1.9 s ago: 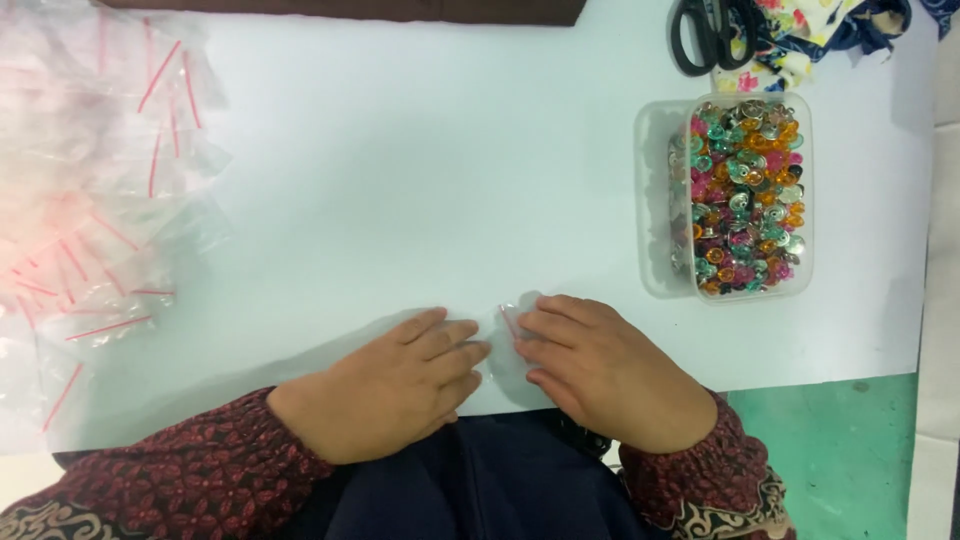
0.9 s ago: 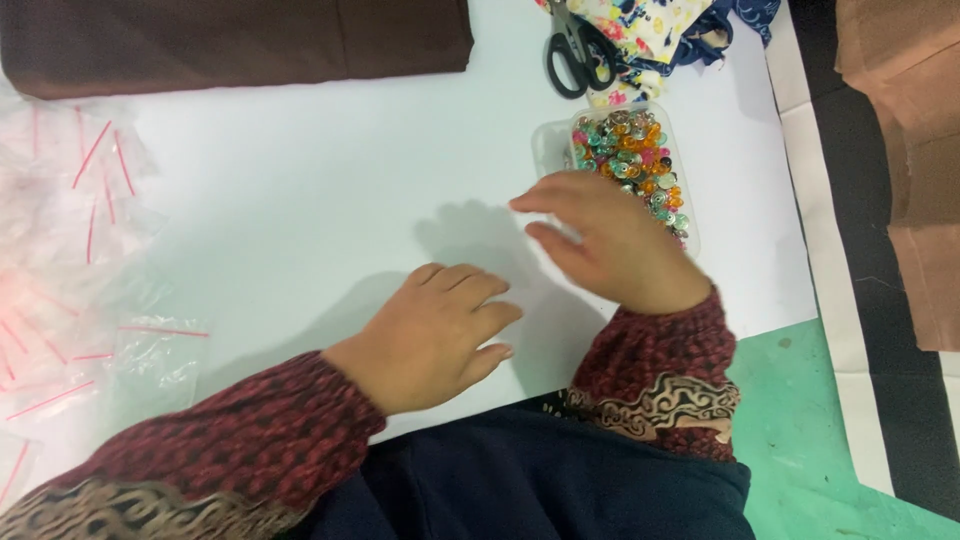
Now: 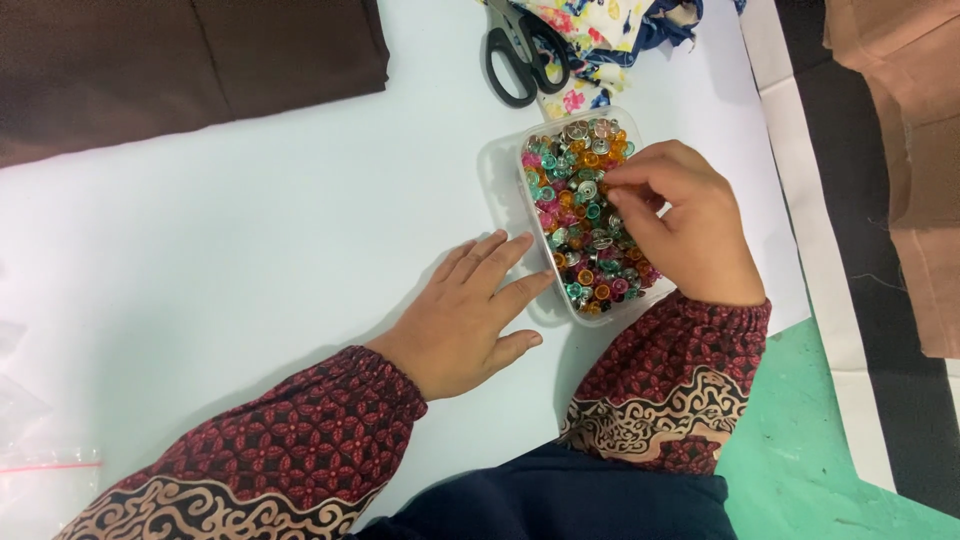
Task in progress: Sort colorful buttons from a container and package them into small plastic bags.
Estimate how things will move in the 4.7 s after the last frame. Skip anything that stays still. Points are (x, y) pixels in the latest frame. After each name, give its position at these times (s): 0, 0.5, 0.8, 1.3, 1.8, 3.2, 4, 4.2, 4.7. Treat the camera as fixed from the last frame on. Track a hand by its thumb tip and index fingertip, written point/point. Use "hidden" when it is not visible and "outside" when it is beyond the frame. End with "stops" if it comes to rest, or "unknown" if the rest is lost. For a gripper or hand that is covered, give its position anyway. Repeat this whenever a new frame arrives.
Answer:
left hand: (535, 337)/(547, 276) (534, 339)/(547, 278) (531, 338)/(550, 276) (529, 338)/(547, 280) (529, 332)/(545, 260) (303, 375)/(300, 337) (553, 182)/(558, 171) (546, 172)/(557, 152) (548, 177)/(557, 158)
right hand: (615, 188)/(601, 179) (598, 201)/(588, 184) (599, 193)/(576, 179) (552, 192)/(527, 160) (557, 200)/(543, 180) (323, 332)/(328, 327) (685, 151)/(671, 134) (650, 163)/(641, 139) (643, 174)/(634, 158)

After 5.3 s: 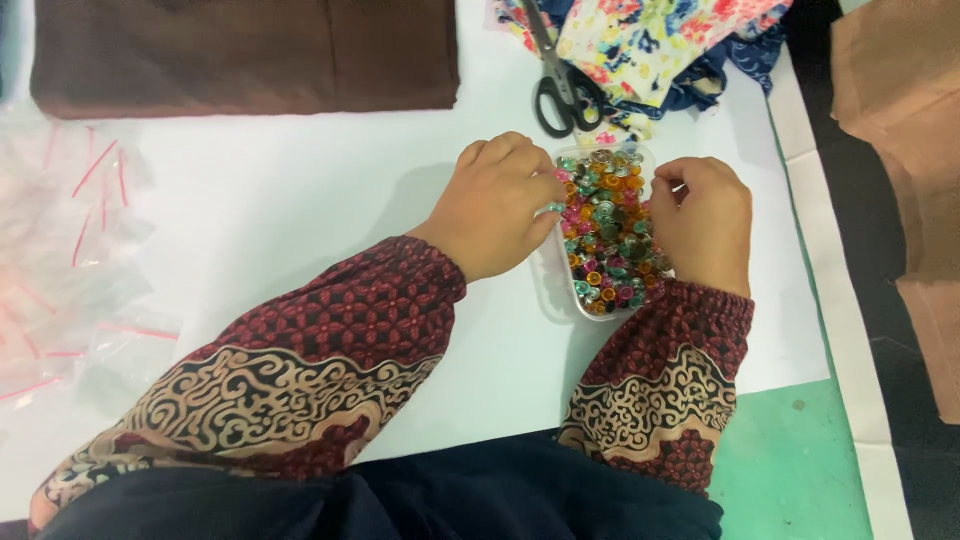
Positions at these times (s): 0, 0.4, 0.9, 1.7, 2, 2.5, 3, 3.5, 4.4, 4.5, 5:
teal button: (554, 207) (338, 250) (333, 263) stops
teal button: hidden (408, 256) (379, 271) (389, 274) stops
left hand: (548, 215)/(556, 201) (331, 259)/(333, 244) (309, 268)/(326, 246) (579, 216)/(594, 208) (567, 217)/(563, 207) (555, 198)/(552, 196) (551, 205)/(556, 200) (557, 194)/(558, 196) (606, 185)/(598, 186) (605, 185)/(598, 186) (614, 180)/(607, 188)
right hand: (661, 183)/(663, 177) (407, 255)/(394, 262) (367, 275)/(351, 261) (622, 209)/(623, 197) (618, 229)/(617, 208) (614, 232)/(610, 206) (607, 230)/(605, 210) (606, 226)/(604, 210) (645, 187)/(653, 175) stops

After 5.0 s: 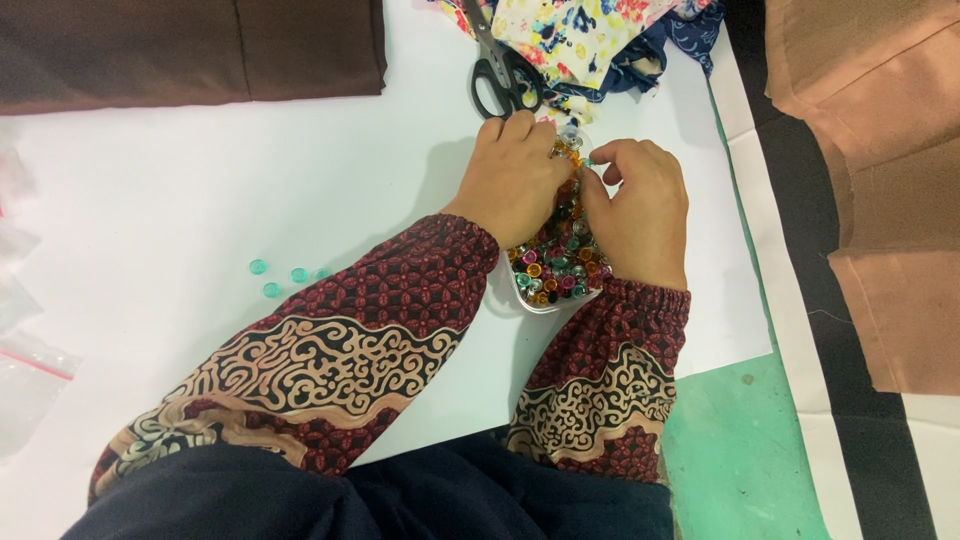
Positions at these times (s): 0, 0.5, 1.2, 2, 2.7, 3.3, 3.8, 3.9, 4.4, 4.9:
teal button: hidden (496, 186) (240, 274) (245, 273) stops
teal button: (586, 162) (556, 151) (335, 248) (329, 257) (323, 264) stops
teal button: hidden hidden hidden hidden hidden hidden (297, 272) (223, 226) (250, 248) (252, 255)
teal button: hidden hidden hidden hidden hidden (633, 210) (419, 276) (343, 265) (299, 250) (297, 266)
left hand: (558, 166)/(552, 174) (479, 192)/(481, 185) (224, 282)/(227, 271) (348, 297)/(347, 286) (569, 276)/(568, 278) (608, 274)/(590, 282) (278, 278)/(283, 267) (214, 236)/(214, 220) (232, 254)/(242, 241) (222, 250)/(240, 237)
right hand: (588, 171)/(594, 160) (548, 163)/(557, 153) (321, 252)/(308, 244) (447, 253)/(423, 243) (598, 237)/(594, 221) (631, 208)/(634, 201) (403, 281)/(398, 268) (330, 268)/(316, 259) (282, 250)/(279, 244) (305, 238)/(291, 234)

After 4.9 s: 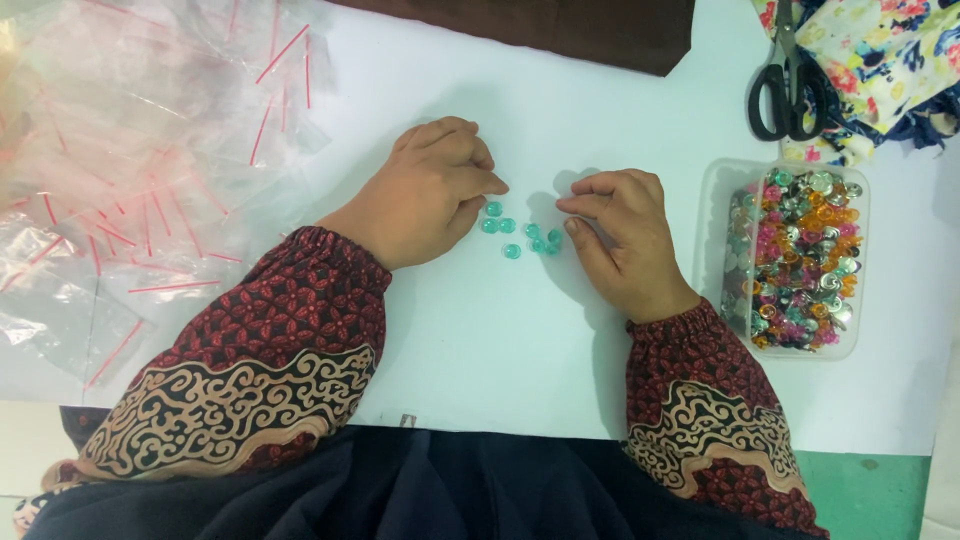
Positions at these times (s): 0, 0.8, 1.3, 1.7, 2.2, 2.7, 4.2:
teal button: hidden hidden hidden hidden hidden (896, 307) (524, 234)
left hand: (477, 198)/(495, 189) (734, 333)/(751, 336) (769, 322)/(764, 307) (773, 316)/(766, 307) (780, 319)/(778, 310) (746, 391)/(749, 373) (481, 245)/(467, 236)
right hand: (573, 215)/(558, 206) (919, 337)/(915, 321) (879, 300)/(855, 283) (845, 315)/(846, 294) (824, 304)/(843, 293) (886, 303)/(900, 306) (573, 196)/(565, 192)

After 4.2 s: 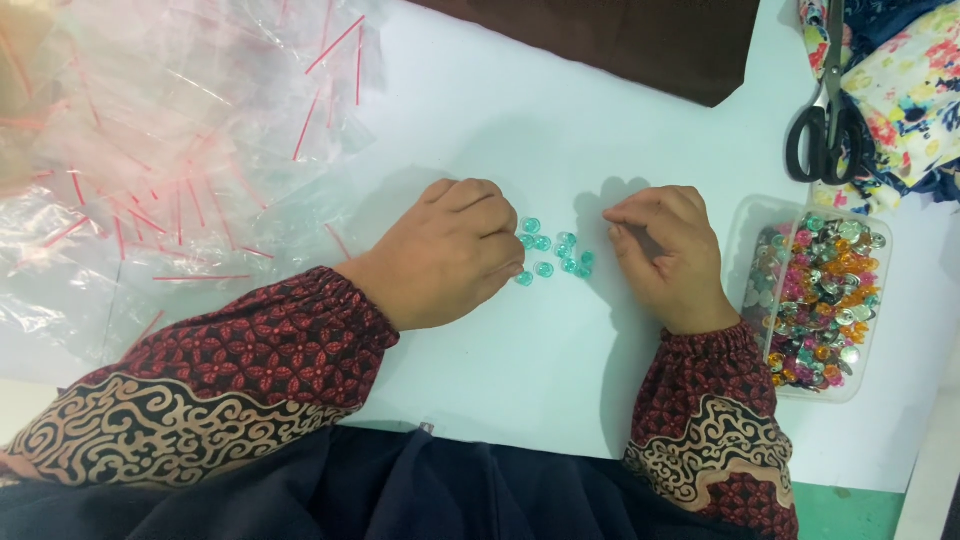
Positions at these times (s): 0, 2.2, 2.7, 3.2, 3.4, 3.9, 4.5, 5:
teal button: (523, 278) (511, 295) stops
left hand: (519, 264)/(505, 253) (462, 419)/(469, 405) unknown

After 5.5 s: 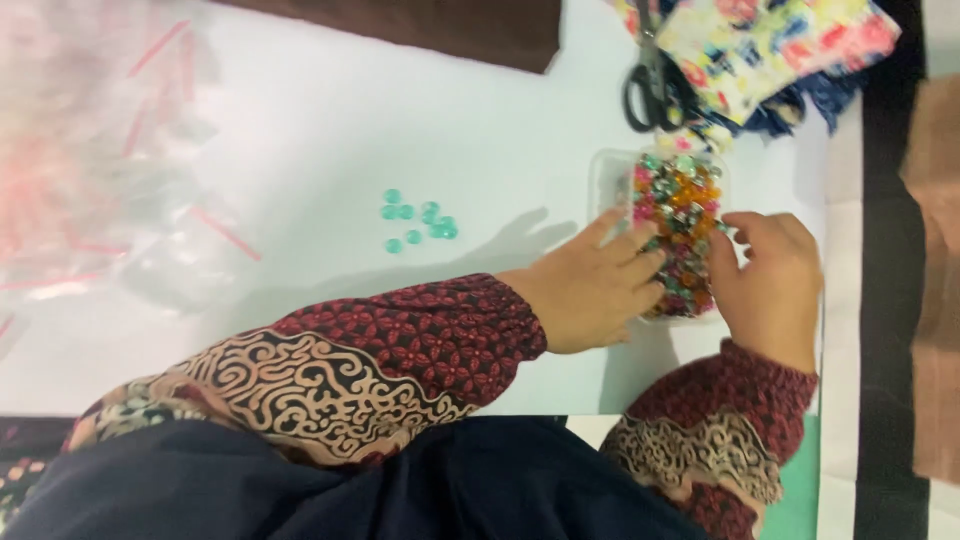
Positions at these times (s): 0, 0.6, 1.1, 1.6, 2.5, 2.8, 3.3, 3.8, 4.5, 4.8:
small clear zip bag with red strip: (195, 262) hidden hidden hidden (346, 74) (429, 113) (430, 160) (403, 190) (399, 190) (400, 173)
teal button: (723, 226) (388, 205) hidden hidden hidden hidden hidden hidden hidden hidden
left hand: (623, 333)/(652, 285) (352, 239)/(357, 175) (356, 260)/(359, 188) (168, 286)/(141, 216) (326, 167)/(313, 140) (386, 168)/(383, 138) (394, 189)/(410, 133) (400, 211)/(384, 144) (403, 220)/(367, 157) (394, 206)/(343, 162)
right hand: (710, 230)/(723, 217) (387, 210)/(379, 193) (373, 224)/(363, 202) (130, 183)/(111, 158) (333, 122)/(331, 125) (401, 160)/(392, 120) (403, 165)/(404, 166) (390, 170)/(385, 172) (395, 179)/(392, 161) (409, 160)/(402, 160)

